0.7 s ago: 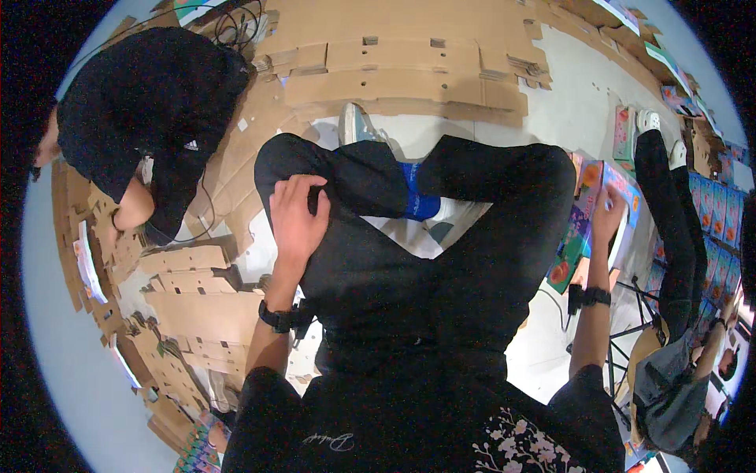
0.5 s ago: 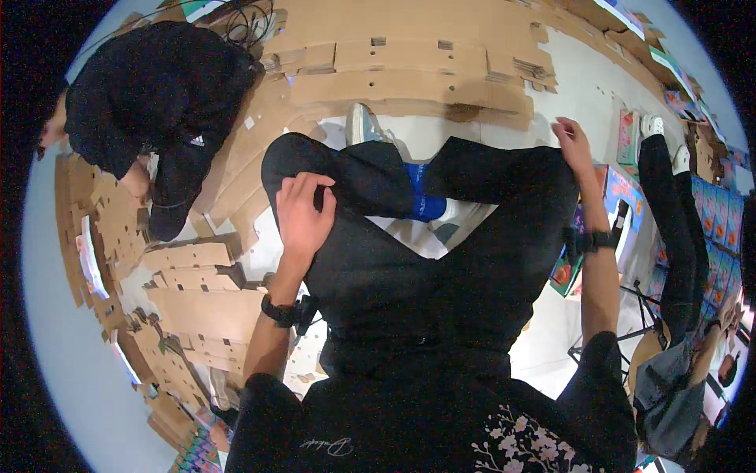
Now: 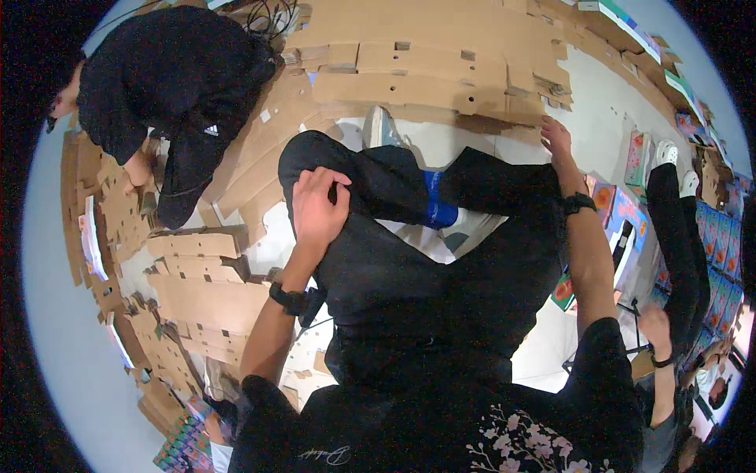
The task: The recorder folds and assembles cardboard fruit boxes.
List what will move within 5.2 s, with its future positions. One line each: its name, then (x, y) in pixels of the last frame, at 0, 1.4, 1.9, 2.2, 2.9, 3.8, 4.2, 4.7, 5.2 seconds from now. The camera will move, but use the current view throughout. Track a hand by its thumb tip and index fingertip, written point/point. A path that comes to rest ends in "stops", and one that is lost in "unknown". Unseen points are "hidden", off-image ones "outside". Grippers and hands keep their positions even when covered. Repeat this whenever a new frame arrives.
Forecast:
die-cut cardboard fruit box with colorful peach print: (423, 71) (438, 170) (438, 163) (436, 211) (426, 214) stops
left hand: (341, 187)/(344, 185) (472, 264)/(486, 229) (456, 277)/(466, 246) (387, 358)/(398, 326) (391, 350)/(400, 316) (361, 273)/(365, 258) (323, 323)/(324, 308) (270, 288)/(250, 261) (332, 293)/(268, 230)
right hand: (541, 118)/(539, 120) (358, 370)/(364, 385) (468, 323)/(472, 310) (552, 306)/(564, 292) (519, 325)/(526, 306) (564, 320)/(570, 297) (570, 294)/(592, 266) (555, 294)/(589, 260) (526, 282)/(578, 244)

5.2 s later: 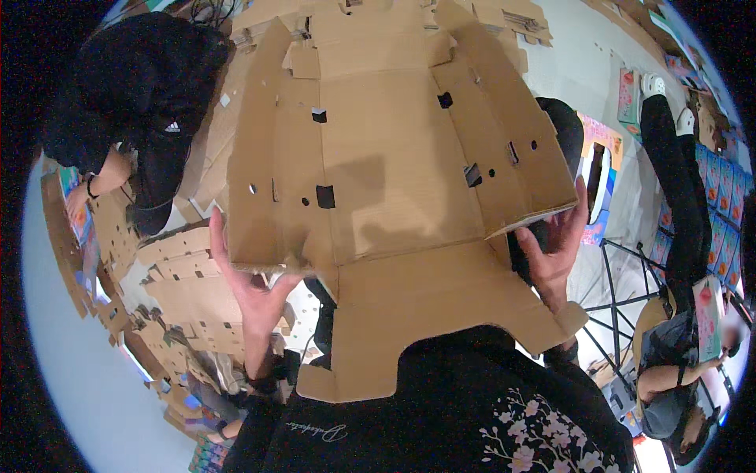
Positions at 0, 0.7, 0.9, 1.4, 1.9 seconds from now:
die-cut cardboard fruit box with colorful peach print: (390, 163) (411, 162) (422, 164) stops
left hand: (300, 269)/(225, 215) (344, 261)/(370, 216) (348, 284)/(387, 239) (343, 297)/(375, 249) (345, 196)/(328, 160)
right hand: (519, 229)/(575, 183) (511, 246)/(491, 223) (511, 282)/(483, 246) (506, 294)/(486, 256) (520, 196)/(526, 172)

